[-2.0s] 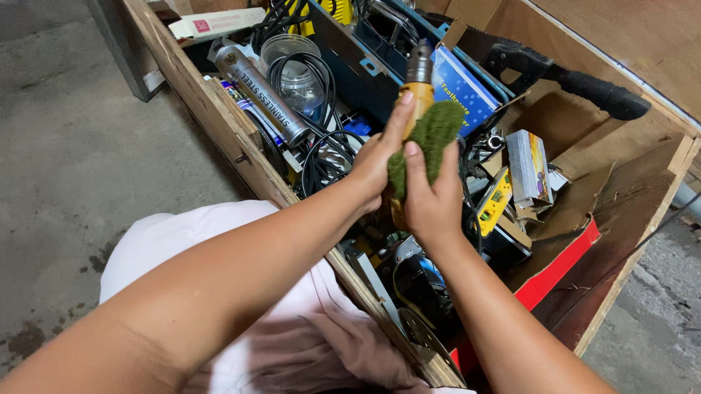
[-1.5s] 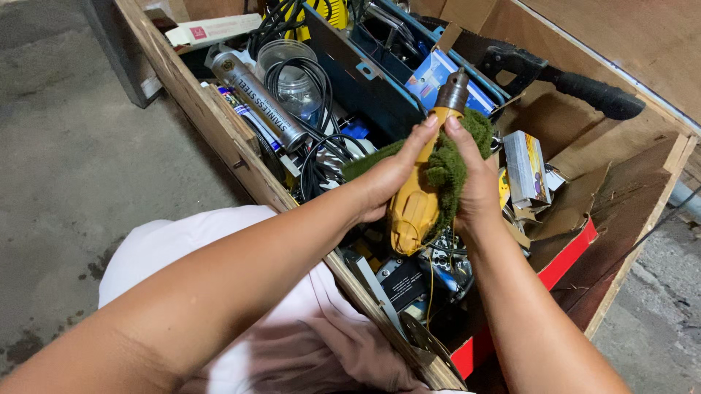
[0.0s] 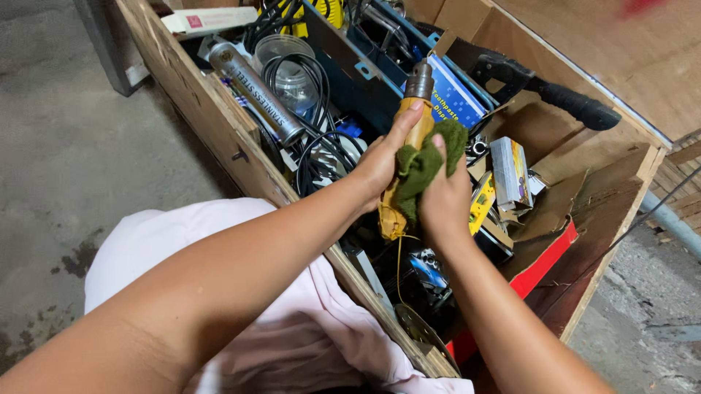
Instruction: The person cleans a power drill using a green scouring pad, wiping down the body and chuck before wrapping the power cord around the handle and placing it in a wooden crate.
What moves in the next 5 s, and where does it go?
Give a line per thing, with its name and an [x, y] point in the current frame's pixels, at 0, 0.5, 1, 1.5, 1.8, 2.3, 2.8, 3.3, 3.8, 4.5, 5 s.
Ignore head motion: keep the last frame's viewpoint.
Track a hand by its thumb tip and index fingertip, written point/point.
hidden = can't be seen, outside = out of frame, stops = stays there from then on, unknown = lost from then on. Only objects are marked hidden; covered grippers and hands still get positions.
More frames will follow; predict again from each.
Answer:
yellow power drill: [402, 162] [400, 162] [400, 147] [401, 154] [401, 155] [408, 147] [404, 145] [393, 146] [423, 170] [390, 154] [403, 167]
green scouring cloth: [425, 162] [422, 168] [410, 169] [410, 171] [410, 172] [416, 182] [408, 181] [413, 181] [434, 223] [419, 139] [446, 103]
left hand: [412, 110]/[430, 135] [406, 104]/[427, 129] [389, 99]/[420, 130] [403, 101]/[428, 125] [410, 103]/[434, 129] [401, 99]/[435, 129] [395, 95]/[425, 114] [372, 90]/[409, 106] [423, 114]/[443, 130] [373, 93]/[417, 112] [404, 107]/[437, 127]
right hand: [438, 140]/[427, 137] [444, 136]/[414, 155] [428, 147]/[431, 144] [426, 134]/[424, 118] [430, 128]/[422, 126] [448, 146]/[422, 156] [415, 164]/[420, 146] [434, 168]/[417, 163] [451, 191]/[436, 193] [432, 153]/[435, 113] [440, 100]/[421, 114]

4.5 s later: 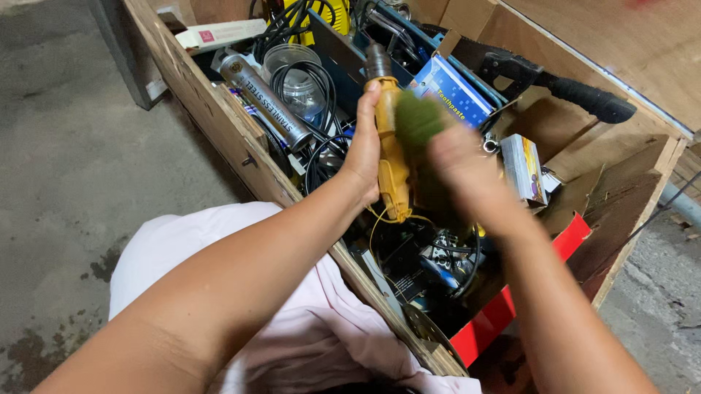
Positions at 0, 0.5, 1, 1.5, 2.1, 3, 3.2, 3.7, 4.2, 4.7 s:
yellow power drill: [392, 148] [406, 160] [424, 172] [442, 186] [450, 173] [422, 183] [422, 184] [428, 182] [401, 163] [391, 152]
green scouring cloth: [418, 131] [445, 95] [452, 175] [453, 235] [451, 234] [452, 168] [451, 167] [463, 160] [444, 185] [456, 192]
left hand: [372, 89]/[418, 105] [403, 100]/[439, 119] [422, 115]/[444, 132] [449, 129]/[407, 129] [418, 142]/[415, 132] [446, 155]/[426, 141] [444, 158]/[418, 148] [448, 155]/[430, 147] [403, 119]/[391, 120] [389, 111]/[373, 113]
right hand: [431, 144]/[434, 105] [438, 91]/[422, 108] [465, 100]/[434, 118] [480, 128]/[444, 132] [475, 144]/[451, 144] [484, 90]/[440, 102] [482, 91]/[432, 107] [492, 91]/[433, 109] [446, 180]/[452, 188] [466, 225]/[464, 201]

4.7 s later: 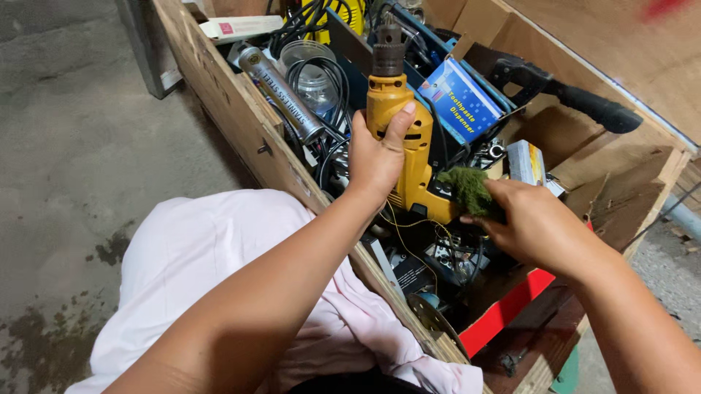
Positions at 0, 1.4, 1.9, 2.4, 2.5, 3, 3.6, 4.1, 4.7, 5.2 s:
yellow power drill: [407, 148] [435, 160] [426, 156] [453, 167] [474, 167] [442, 145] [406, 129] [446, 152] [440, 159] [424, 166]
green scouring cloth: [468, 190] [491, 154] [458, 168] [481, 163] [512, 171] [473, 141] [431, 152] [500, 159] [545, 133] [432, 155]
left hand: [410, 108]/[392, 110] [452, 131]/[430, 120] [441, 118]/[432, 113] [439, 128]/[454, 140] [453, 139]/[462, 142] [418, 117]/[454, 125] [379, 110]/[420, 113] [441, 134]/[446, 139] [426, 122]/[430, 129] [414, 131]/[410, 133]
right hand: [475, 223]/[475, 200] [535, 117]/[497, 117] [494, 128]/[464, 115] [498, 101]/[475, 121] [528, 106]/[485, 121] [484, 88]/[455, 107] [443, 134]/[418, 145] [498, 144]/[486, 146] [626, 107]/[555, 96] [445, 132]/[473, 126]

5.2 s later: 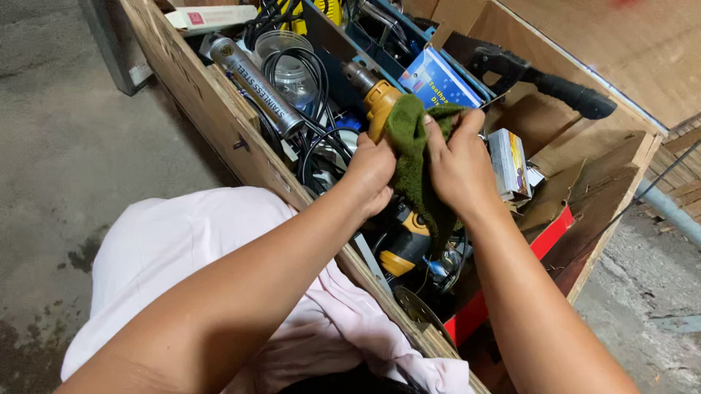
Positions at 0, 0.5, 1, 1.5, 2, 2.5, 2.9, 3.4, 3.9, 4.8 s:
yellow power drill: [407, 159] [403, 156] [401, 145] [407, 155] [404, 151] [409, 138] [405, 149] [398, 154] [401, 128] [405, 128]
green scouring cloth: [415, 148] [401, 129] [402, 112] [422, 132] [405, 135] [472, 120] [490, 93] [397, 110] [416, 185] [426, 172]
left hand: [397, 123]/[393, 126] [397, 122]/[399, 121] [402, 140]/[416, 131] [396, 113]/[409, 121] [386, 112]/[404, 116] [378, 100]/[401, 116] [379, 103]/[394, 109] [376, 116]/[380, 108] [346, 101]/[368, 101] [353, 100]/[389, 108]
right hand: [428, 124]/[455, 118] [402, 131]/[421, 95] [428, 136]/[442, 100] [442, 76]/[439, 83] [422, 112]/[437, 102] [536, 60]/[502, 73] [553, 53]/[514, 46] [440, 118]/[444, 107] [418, 212]/[438, 212] [465, 153]/[448, 155]

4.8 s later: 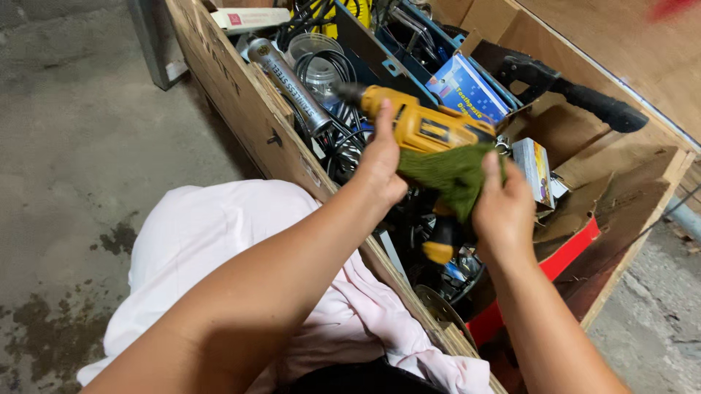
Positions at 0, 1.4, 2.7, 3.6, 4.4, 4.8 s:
yellow power drill: [433, 131] [425, 156] [457, 175] [427, 160] [417, 152] [417, 155]
green scouring cloth: [451, 175] [433, 95] [493, 127] [473, 174] [465, 172] [460, 168]
left hand: [383, 101]/[417, 111] [419, 116]/[429, 116] [419, 117]/[434, 134] [430, 107]/[439, 116] [415, 93]/[438, 103] [422, 98]/[436, 110]
right hand: [491, 158]/[474, 160] [420, 112]/[451, 70] [444, 143]/[488, 110] [447, 248]/[454, 140] [437, 232]/[445, 155] [420, 238]/[441, 149]

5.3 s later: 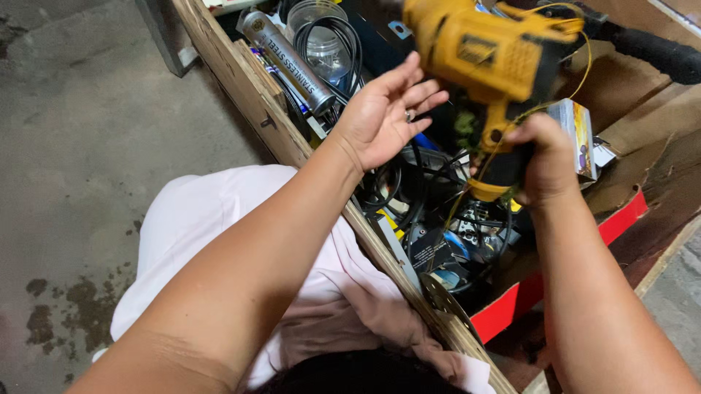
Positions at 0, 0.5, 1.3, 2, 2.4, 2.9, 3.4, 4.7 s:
yellow power drill: [487, 63] [495, 69] [478, 71] [456, 73] [453, 80] [446, 84] [444, 85] [419, 82]
green scouring cloth: [469, 131] [475, 118] [454, 117] [433, 134] [448, 175] [435, 176] [428, 190] [460, 135]
left hand: [409, 57]/[433, 70] [451, 103]/[452, 73] [462, 122]/[459, 99] [414, 70]/[416, 98] [411, 62]/[431, 77] [407, 62]/[432, 75] [408, 59]/[432, 80] [400, 57]/[427, 61]
right hand: [512, 131]/[487, 101] [543, 119]/[493, 104] [504, 123]/[470, 93] [477, 136]/[454, 117] [465, 161]/[440, 137] [455, 176]/[436, 143] [434, 190]/[417, 149] [512, 93]/[528, 31]

